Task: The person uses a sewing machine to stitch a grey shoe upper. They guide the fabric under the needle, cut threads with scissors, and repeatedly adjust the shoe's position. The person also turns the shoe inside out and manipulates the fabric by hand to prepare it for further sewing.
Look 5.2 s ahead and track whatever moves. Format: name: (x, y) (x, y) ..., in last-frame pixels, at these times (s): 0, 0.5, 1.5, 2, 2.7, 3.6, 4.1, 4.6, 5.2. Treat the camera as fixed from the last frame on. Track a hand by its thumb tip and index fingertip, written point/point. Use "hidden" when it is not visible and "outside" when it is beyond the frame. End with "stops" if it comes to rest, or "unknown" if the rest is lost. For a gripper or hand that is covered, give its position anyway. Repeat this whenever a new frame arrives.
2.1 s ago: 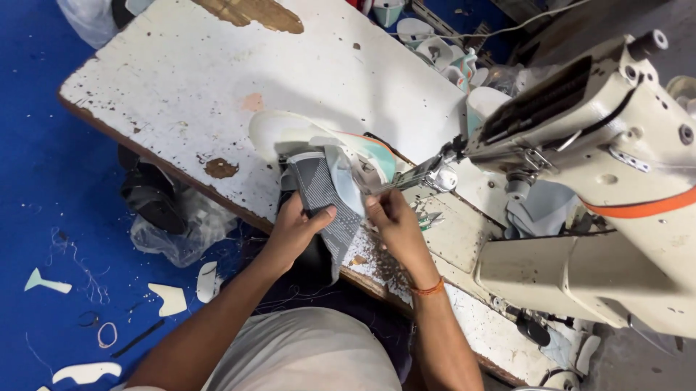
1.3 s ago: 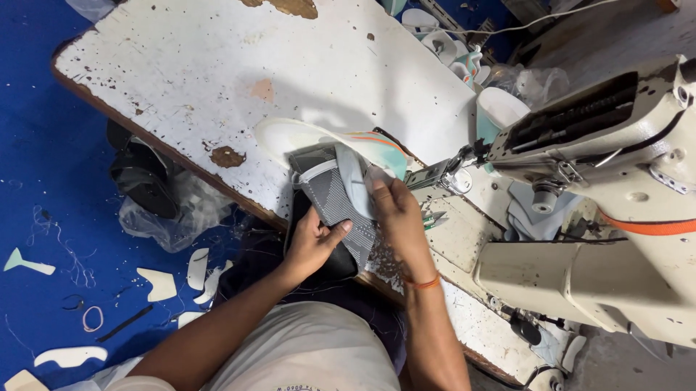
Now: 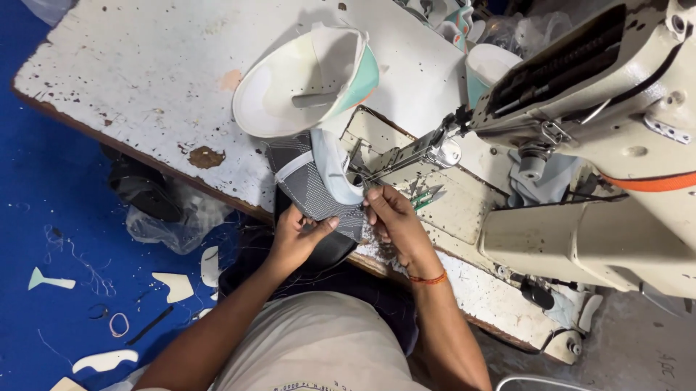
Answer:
grey knit shoe upper: (318, 190) (257, 182) (285, 197) (283, 187) (325, 205) (320, 209) (350, 213) (355, 247) (346, 227)
red thread snips: (379, 218) (388, 204) (397, 263) stops
left hand: (335, 222)/(327, 209) (252, 238)/(245, 189) (258, 232)/(258, 176) (268, 228)/(263, 171) (320, 333)/(315, 323) (208, 188)/(209, 182) (299, 183)/(299, 183) (323, 194)/(317, 189) (320, 191)/(314, 164)
right hand: (373, 192)/(367, 206) (387, 213)/(394, 215) (321, 230)/(313, 225) (327, 223)/(326, 213) (398, 216)/(359, 178) (346, 234)/(341, 220) (351, 242)/(348, 217) (379, 252)/(361, 215) (342, 279)/(362, 266)

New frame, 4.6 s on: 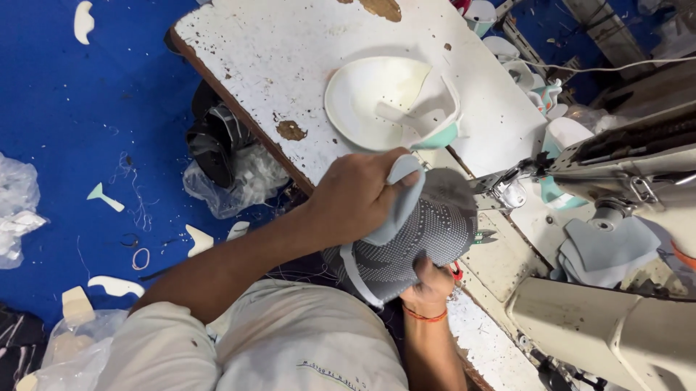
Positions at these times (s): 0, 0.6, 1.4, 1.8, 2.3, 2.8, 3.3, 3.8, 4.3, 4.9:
grey knit shoe upper: (411, 237) (407, 218) (415, 212) (422, 202) (431, 204) (371, 134) (337, 74) (336, 141) (330, 134) (336, 137)
left hand: (414, 172)/(406, 169) (412, 169)/(411, 147) (372, 251)/(365, 212) (371, 243)/(376, 213) (366, 240)/(369, 188) (253, 176)/(253, 175) (347, 124)/(351, 109) (343, 167)/(344, 154) (348, 159)/(359, 152) (350, 144)/(358, 138)
right hand: (425, 254)/(418, 217) (374, 270)/(399, 265) (389, 265)/(393, 224) (383, 254)/(396, 215) (344, 262)/(349, 245) (333, 190)/(334, 165) (312, 193)/(331, 150) (312, 200)/(319, 162) (314, 206)/(338, 174) (304, 195)/(328, 167)

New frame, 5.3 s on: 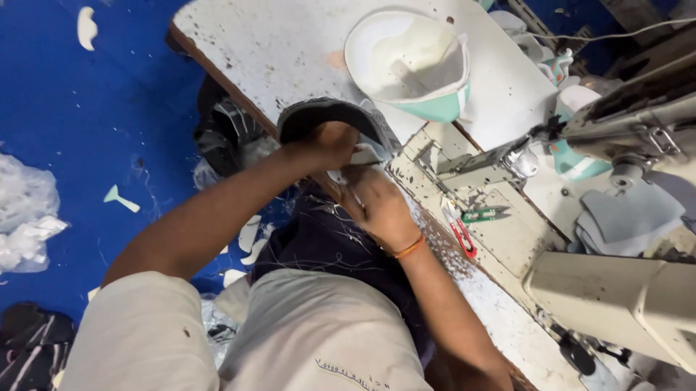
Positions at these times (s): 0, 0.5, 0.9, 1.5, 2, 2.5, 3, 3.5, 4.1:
grey knit shoe upper: (337, 123) (375, 139) (363, 162) (353, 186) (355, 188) (303, 142) (305, 155) (315, 132) (349, 185)
left hand: (358, 135)/(359, 140) (345, 178)/(359, 148) (348, 175)/(360, 156) (360, 209)/(364, 181) (354, 219)/(358, 212) (319, 144)/(330, 125) (335, 163)/(346, 137) (336, 137)/(338, 115) (351, 180)/(350, 153)
right hand: (349, 190)/(353, 184) (375, 194)/(367, 152) (391, 190)/(373, 174) (345, 106)/(342, 90) (329, 122)/(336, 110) (342, 138)/(317, 125) (331, 188)/(341, 175) (369, 152)/(370, 150) (357, 165)/(360, 152)

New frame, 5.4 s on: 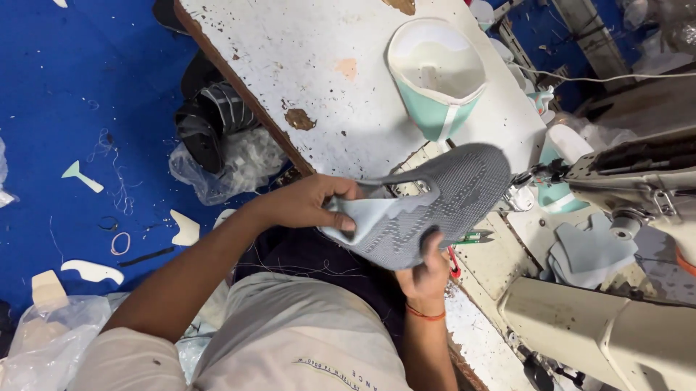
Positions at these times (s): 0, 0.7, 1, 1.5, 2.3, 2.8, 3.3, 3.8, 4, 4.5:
grey knit shoe upper: (419, 209) (417, 203) (395, 212) (411, 216) (294, 131) (332, 145) (352, 146) (405, 148) (362, 99) (331, 111)
left hand: (352, 230)/(353, 211) (358, 205)/(358, 195) (359, 201)/(360, 199) (364, 196)/(355, 191) (376, 141)/(370, 89) (372, 147)/(373, 141) (365, 173)/(370, 167) (394, 181)/(401, 177) (360, 141)/(365, 133) (342, 132)/(359, 128)
right hand: (436, 232)/(412, 212) (411, 230)/(397, 212) (413, 228)/(389, 212) (413, 238)/(397, 213) (320, 196)/(325, 166) (372, 144)/(358, 124) (356, 185)/(345, 166) (383, 174)/(392, 154) (369, 176)/(383, 154) (342, 169)/(375, 144)

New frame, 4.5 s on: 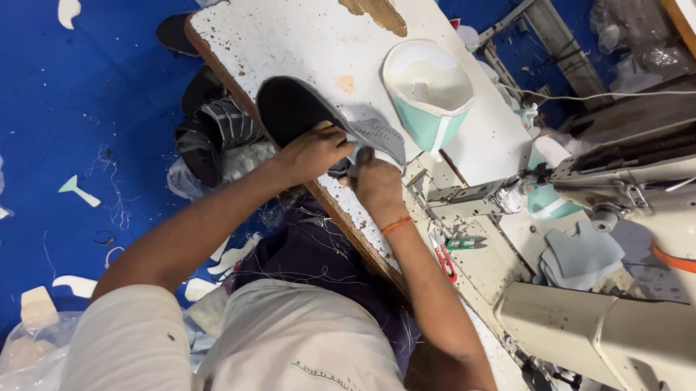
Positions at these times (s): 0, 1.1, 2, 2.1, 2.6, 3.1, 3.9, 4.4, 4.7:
grey knit shoe upper: (326, 125) (330, 111) (327, 117) (327, 118) (330, 117) (322, 130) (316, 127) (313, 130) (311, 115)
left hand: (337, 145)/(353, 141) (352, 154)/(347, 129) (339, 150)/(339, 146) (337, 144)/(339, 143) (332, 142)/(333, 143) (337, 135)/(339, 134) (313, 143)/(328, 141) (303, 157)/(321, 136) (315, 146)/(326, 133)
right hand: (337, 180)/(368, 156) (366, 140)/(366, 157) (354, 156)/(362, 171) (359, 154)/(364, 173) (366, 158)/(366, 169) (342, 179)/(344, 150) (342, 180)/(345, 167) (312, 192)/(333, 157) (297, 202)/(327, 140)

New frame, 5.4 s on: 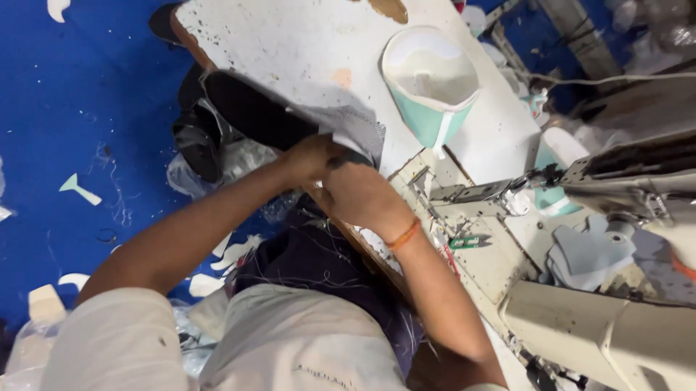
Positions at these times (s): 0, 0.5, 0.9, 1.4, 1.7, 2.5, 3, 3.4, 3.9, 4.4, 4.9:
grey knit shoe upper: (299, 125) (374, 137) (360, 122) (369, 126) (364, 136) (369, 144) (390, 177) (381, 187) (386, 195) (375, 183) (366, 191)
left hand: (337, 165)/(343, 156) (339, 162)/(370, 138) (346, 178)/(368, 144) (334, 158)/(369, 165) (338, 156)/(358, 151) (356, 205)/(371, 174) (378, 229)/(377, 190) (367, 233)/(372, 224) (364, 232)/(370, 220) (340, 194)/(349, 178) (351, 195)/(367, 161)
right hand: (326, 184)/(329, 177) (398, 193)/(392, 164) (366, 189)/(369, 173) (374, 186)/(381, 162) (364, 191)/(381, 166) (379, 177)/(383, 182) (383, 123)/(387, 126) (358, 135)/(358, 131) (372, 136)/(380, 139) (364, 142)/(369, 122) (341, 228)/(359, 208)

